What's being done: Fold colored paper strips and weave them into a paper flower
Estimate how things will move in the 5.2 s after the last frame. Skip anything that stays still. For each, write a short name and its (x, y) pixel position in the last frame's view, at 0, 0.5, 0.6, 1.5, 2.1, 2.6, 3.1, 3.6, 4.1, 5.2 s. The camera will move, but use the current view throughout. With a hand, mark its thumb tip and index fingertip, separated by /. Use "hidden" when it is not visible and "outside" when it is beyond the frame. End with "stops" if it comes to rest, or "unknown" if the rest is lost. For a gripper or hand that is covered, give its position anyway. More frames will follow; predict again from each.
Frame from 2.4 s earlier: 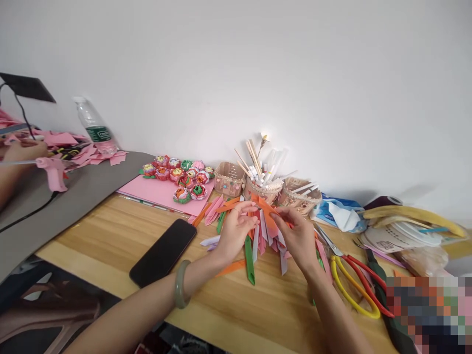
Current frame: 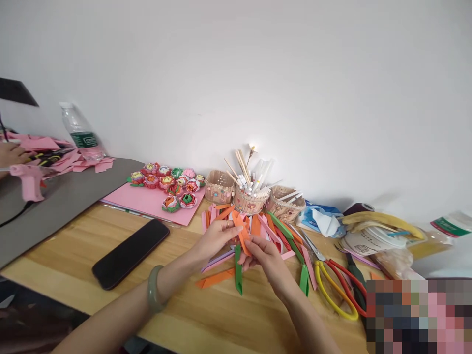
folded orange paper strip: (240, 230) (232, 239) (234, 238) (235, 245) (238, 244) (235, 238) (235, 238) (238, 241) (238, 246) (241, 246)
folded green paper strip: (280, 226) (280, 226) (280, 226) (278, 221) (239, 225) (234, 226) (234, 224) (238, 231) (241, 234) (244, 237)
right hand: (245, 238)/(244, 252) (236, 244)/(237, 259) (237, 243)/(237, 258) (289, 232)/(288, 235) (248, 243)/(245, 242) (245, 244)/(236, 238) (240, 247)/(232, 237) (254, 238)/(249, 231) (262, 232)/(259, 243) (258, 236)/(255, 243)

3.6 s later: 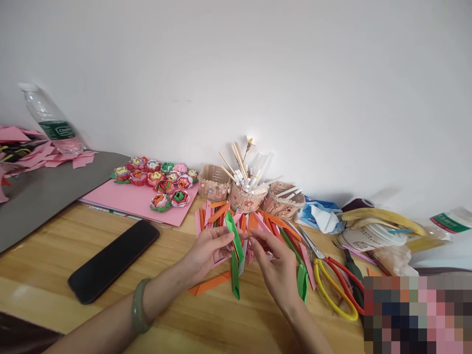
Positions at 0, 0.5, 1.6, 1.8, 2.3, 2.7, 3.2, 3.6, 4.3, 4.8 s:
folded orange paper strip: (234, 240) (235, 245) (239, 246) (239, 245) (238, 246) (228, 231) (228, 234) (232, 243) (231, 238) (231, 239)
folded green paper strip: (235, 235) (237, 239) (241, 242) (242, 243) (241, 243) (231, 227) (231, 229) (236, 241) (232, 236) (232, 237)
folded pink paper strip: hidden hidden hidden hidden hidden hidden (265, 226) (266, 230) (237, 232) (234, 233)
left hand: (237, 235)/(242, 233) (241, 240)/(247, 238) (246, 250)/(254, 244) (245, 252)/(255, 246) (246, 252)/(252, 245) (236, 232)/(241, 226) (234, 228)/(237, 229) (240, 239)/(241, 244) stops
right hand: (252, 241)/(247, 234) (261, 236)/(258, 246) (257, 238)/(253, 246) (254, 237)/(254, 244) (256, 236)/(251, 240) (245, 319)/(245, 329) (274, 234)/(265, 232) (271, 232)/(269, 236) (239, 248)/(236, 246) (238, 251)/(231, 247)

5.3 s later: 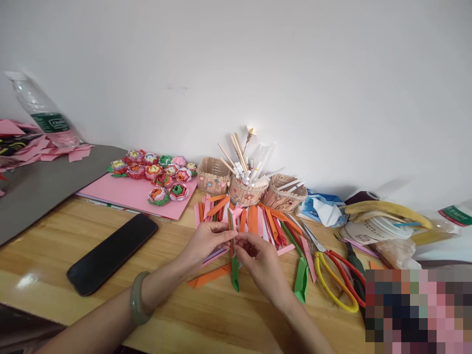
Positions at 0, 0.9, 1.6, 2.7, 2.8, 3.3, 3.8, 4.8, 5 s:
folded orange paper strip: (230, 230) (230, 230) (232, 229) (236, 232) (235, 232) (260, 215) (254, 217) (239, 219) (233, 221)
folded green paper strip: (232, 228) (231, 227) (233, 227) (236, 224) (235, 224) (261, 211) (255, 213) (237, 218) (232, 221)
folded pink paper strip: (235, 226) (233, 231) (236, 227) (235, 227) (235, 227) (262, 213) (255, 217) (236, 220) (230, 222)
folded pale lavender paper strip: hidden hidden hidden hidden hidden (209, 247) (218, 239) (233, 227) (229, 228)
left hand: (240, 232)/(237, 238) (238, 233)/(237, 233) (240, 233)/(240, 231) (239, 228)/(236, 230) (239, 229)/(237, 230) (223, 223)/(224, 225) (215, 240)/(211, 244) (237, 233)/(240, 227) (239, 229)/(239, 231)
right hand: (237, 246)/(228, 241) (237, 244)/(231, 240) (236, 241)/(235, 245) (243, 234)/(246, 242) (241, 236)/(245, 244) (264, 226)/(266, 229) (257, 228)/(259, 232) (239, 236)/(240, 238) (238, 238)/(236, 241)

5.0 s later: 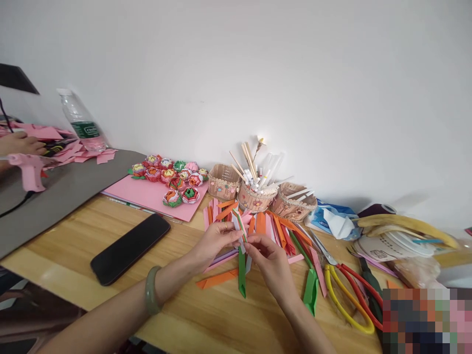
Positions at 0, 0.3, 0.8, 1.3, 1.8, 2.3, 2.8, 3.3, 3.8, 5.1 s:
folded orange paper strip: (242, 225) (242, 225) (242, 225) (239, 230) (238, 226) (242, 223) (243, 223) (240, 227) (246, 236) (252, 240)
folded green paper strip: (240, 225) (240, 225) (241, 225) (237, 230) (237, 227) (241, 224) (242, 224) (238, 227) (247, 237) (257, 240)
folded pink paper strip: (239, 226) (239, 226) (239, 226) (236, 231) (236, 228) (240, 226) (241, 227) (239, 226) (245, 235) (252, 239)
folded pale lavender paper strip: (238, 231) (238, 233) (239, 236) (235, 234) (235, 231) (240, 230) (241, 231) (240, 230) (246, 235) (251, 240)
left hand: (247, 233)/(247, 236) (245, 229)/(248, 234) (246, 230)/(250, 234) (243, 226)/(245, 227) (242, 226)/(240, 225) (239, 224)/(231, 216) (239, 224)/(234, 215) (244, 232)/(244, 222) (250, 245)/(255, 243) (249, 251)/(254, 251)
right hand: (246, 243)/(244, 245) (245, 244)/(242, 247) (246, 245)/(240, 247) (241, 252)/(238, 242) (247, 244)/(244, 236) (255, 236)/(250, 234) (258, 237)/(254, 234) (246, 245)/(245, 243) (256, 239)/(255, 228) (257, 242)/(254, 222)

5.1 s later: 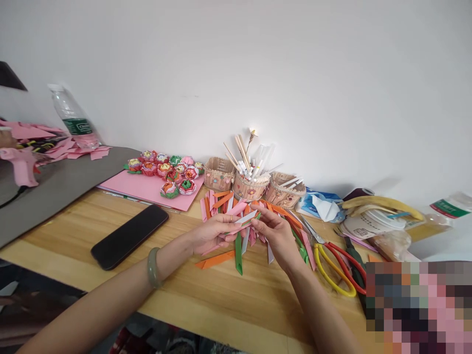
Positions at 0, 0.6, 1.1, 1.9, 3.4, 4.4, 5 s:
folded green paper strip: (251, 219) (246, 226) (247, 216) (248, 221) (246, 226) (248, 221) (243, 210)
folded pink paper strip: (247, 219) (244, 227) (241, 227) (245, 220) (242, 223) (244, 219) (241, 214)
folded pale lavender paper strip: (246, 217) (244, 224) (244, 218) (241, 218) (237, 219) (237, 237) (237, 237)
left hand: (245, 228)/(249, 230) (247, 234)/(249, 247) (244, 222)/(251, 234) (251, 229)/(249, 238) (244, 230)/(241, 239) (245, 223)/(246, 227) (242, 213)/(243, 216)
right hand: (251, 221)/(249, 205) (250, 222)/(246, 207) (251, 217)/(249, 209) (247, 221)/(246, 225) (255, 217)/(254, 214) (261, 214)/(257, 206) (260, 213)/(259, 207)

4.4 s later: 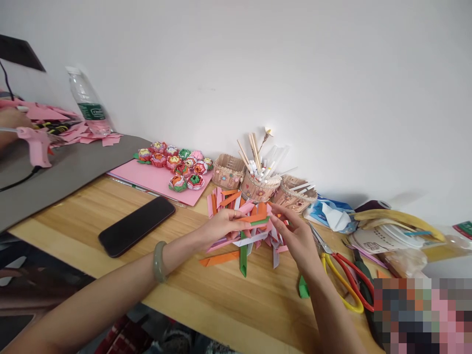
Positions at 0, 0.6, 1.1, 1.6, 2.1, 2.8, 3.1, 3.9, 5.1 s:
folded orange paper strip: (252, 218) (252, 227) (252, 227) (252, 227) (258, 225) (253, 227) (255, 229) (253, 218) (244, 215)
folded green paper strip: (257, 223) (252, 211) (256, 218) (253, 222) (252, 222) (253, 223) (253, 226) (253, 215) (245, 213)
folded pink paper strip: (253, 221) (250, 215) (252, 222) (252, 224) (252, 225) (253, 225) (255, 227) (253, 216) (243, 212)
left hand: (255, 225)/(255, 230) (252, 215)/(252, 218) (254, 222)/(255, 222) (258, 228)/(261, 224) (259, 235)/(268, 223) (258, 237)/(259, 242) (257, 239)/(259, 239) (242, 214)/(245, 213) (245, 209)/(244, 213)
right hand: (271, 218)/(267, 209) (271, 217)/(269, 210) (266, 218)/(270, 216) (269, 216)/(271, 217) (269, 216)/(268, 211) (266, 219)/(268, 207) (266, 218)/(264, 213) (267, 221)/(260, 217) (250, 231)/(251, 229)

